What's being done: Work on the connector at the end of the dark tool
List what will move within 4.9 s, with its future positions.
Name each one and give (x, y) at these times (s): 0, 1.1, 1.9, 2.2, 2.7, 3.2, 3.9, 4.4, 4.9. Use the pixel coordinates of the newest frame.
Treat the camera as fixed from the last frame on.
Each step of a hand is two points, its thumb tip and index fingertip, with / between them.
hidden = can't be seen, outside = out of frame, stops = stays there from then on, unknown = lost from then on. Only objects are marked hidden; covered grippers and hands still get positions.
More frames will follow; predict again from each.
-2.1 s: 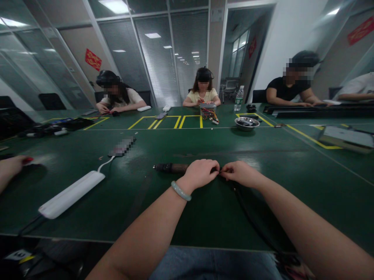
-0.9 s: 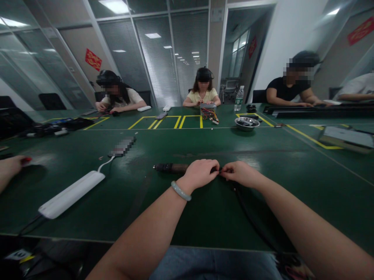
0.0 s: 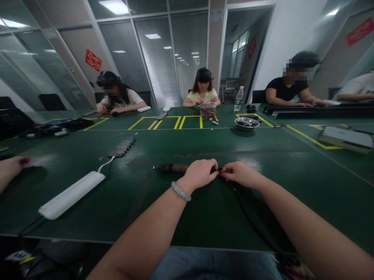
left hand: (219, 173)/(216, 170) (219, 173)/(217, 170) (217, 171)/(217, 168) (214, 166)/(212, 162) (141, 144)/(134, 143) (169, 138)/(164, 132) (219, 171)/(221, 170) (217, 174)/(217, 172) (219, 174)/(218, 173)

